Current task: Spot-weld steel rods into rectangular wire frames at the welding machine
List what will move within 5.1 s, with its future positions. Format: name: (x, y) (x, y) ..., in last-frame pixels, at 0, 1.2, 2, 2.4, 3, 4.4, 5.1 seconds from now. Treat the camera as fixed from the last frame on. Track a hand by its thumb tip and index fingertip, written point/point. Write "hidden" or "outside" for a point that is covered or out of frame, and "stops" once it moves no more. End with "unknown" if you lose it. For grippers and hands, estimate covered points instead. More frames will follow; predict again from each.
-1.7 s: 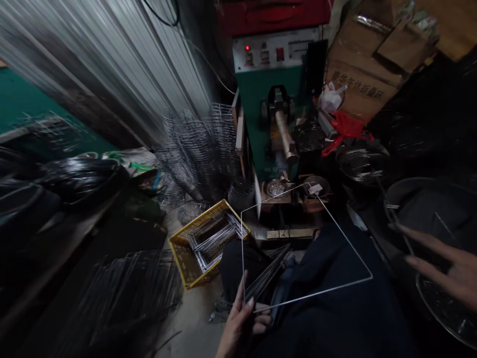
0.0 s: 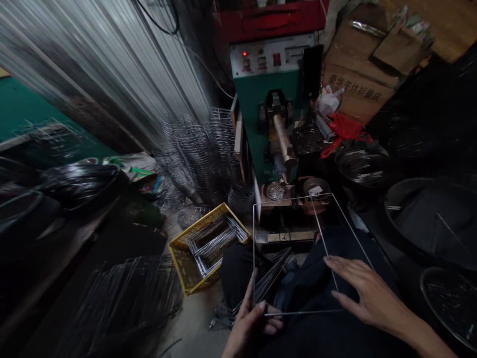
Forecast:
rectangular wire frame: (307, 255) (309, 247) (309, 240) (309, 240) (308, 237) (281, 162) (280, 162)
straight steel rod: (324, 245) (306, 244) (304, 237) (305, 238) (304, 236) (277, 163) (273, 162)
left hand: (265, 299)/(253, 276) (267, 293)/(255, 269) (266, 293)/(253, 265) (266, 293)/(253, 266) (265, 290)/(252, 265) (256, 193)/(246, 184) (256, 192)/(245, 185)
right hand: (335, 291)/(322, 261) (321, 296)/(308, 264) (324, 295)/(308, 264) (325, 294)/(308, 264) (326, 291)/(308, 261) (294, 187)/(291, 173) (298, 175)/(299, 166)

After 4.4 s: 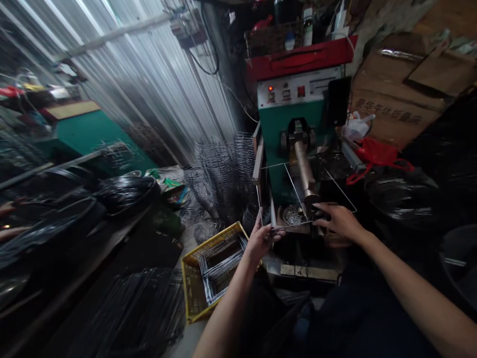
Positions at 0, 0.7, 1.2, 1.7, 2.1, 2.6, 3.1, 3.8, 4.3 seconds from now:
rectangular wire frame: (302, 192) (301, 192) (289, 235) (295, 338) (320, 253) (347, 240) (337, 246) (324, 249) (337, 250)
straight steel rod: (297, 193) (292, 192) (287, 235) (279, 317) (320, 268) hidden hidden hidden hidden
left hand: (272, 226)/(263, 212) (272, 224)/(262, 212) (245, 272)/(240, 245) (211, 260)/(233, 254) (264, 238)/(264, 259) (327, 246)/(321, 246) (319, 258)/(316, 260) (307, 260)/(308, 266) (313, 262)/(314, 267)
right hand: (315, 222)/(313, 205) (321, 208)/(323, 198) (344, 271)/(338, 267) unknown

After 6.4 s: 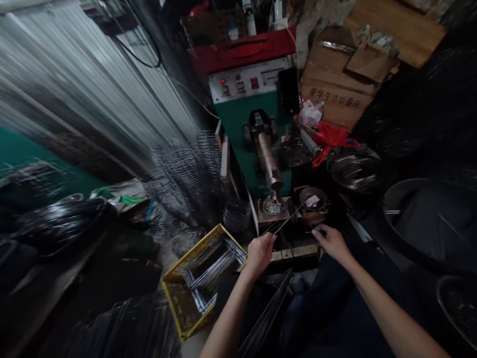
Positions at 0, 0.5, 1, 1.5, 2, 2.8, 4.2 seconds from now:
rectangular wire frame: (289, 221) (281, 215) (279, 211) (278, 208) (277, 208) (275, 210) (281, 208)
short metal pin: (314, 230) (284, 217) (282, 215) (281, 211) (280, 209) (280, 208) hidden
left hand: (274, 237)/(274, 248) (263, 243)/(269, 246) (264, 242)/(270, 246) (263, 240)/(269, 243) (263, 237)/(269, 240) (262, 235)/(268, 239) (262, 229)/(263, 240)
right hand: (312, 232)/(314, 236) (283, 216)/(286, 221) (282, 215)/(284, 218) (281, 212)/(284, 215) (280, 210)/(284, 214) (280, 208)/(284, 214) (293, 304)/(296, 306)

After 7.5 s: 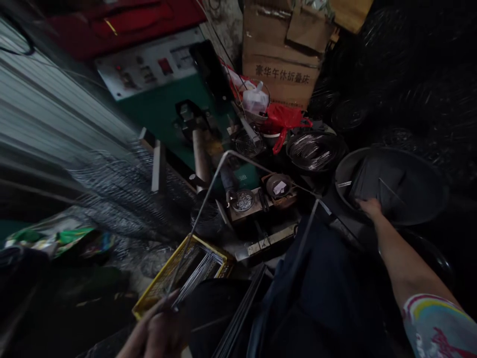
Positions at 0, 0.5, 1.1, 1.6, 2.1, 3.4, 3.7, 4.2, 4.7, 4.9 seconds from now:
rectangular wire frame: hidden hidden (258, 282) (271, 279) (270, 279) (257, 277) (257, 274) (254, 274) (253, 268) (252, 272)
straight steel rod: hidden hidden (298, 235) (243, 289) (269, 268) (255, 273) (255, 271) (253, 272) (249, 266) (249, 270)

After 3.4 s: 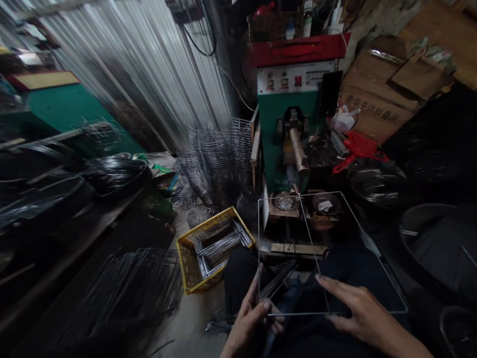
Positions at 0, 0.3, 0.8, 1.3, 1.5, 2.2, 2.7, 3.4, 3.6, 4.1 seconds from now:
rectangular wire frame: (317, 255) (316, 252) (316, 250) (318, 245) (315, 248) (293, 178) (290, 173) (288, 180) (293, 215) (327, 244)
straight steel rod: (314, 252) (313, 250) (314, 249) (314, 242) (312, 245) (290, 176) (286, 171) (288, 178) (293, 215) (314, 243)
left hand: (269, 299)/(258, 269) (269, 299)/(259, 268) (271, 296)/(259, 267) (274, 296)/(261, 266) (274, 298)/(261, 266) (264, 203)/(254, 194) (266, 198)/(255, 190) (264, 209)/(255, 198) (257, 247)/(251, 227) (249, 205)/(264, 209)
right hand: (333, 314)/(316, 278) (333, 311)/(315, 277) (333, 308)/(316, 273) (332, 306)/(317, 270) (331, 307)/(316, 272) (310, 199)/(306, 190) (307, 192)/(306, 186) (330, 187)/(329, 192) (341, 235)/(338, 240) (397, 267)/(389, 260)

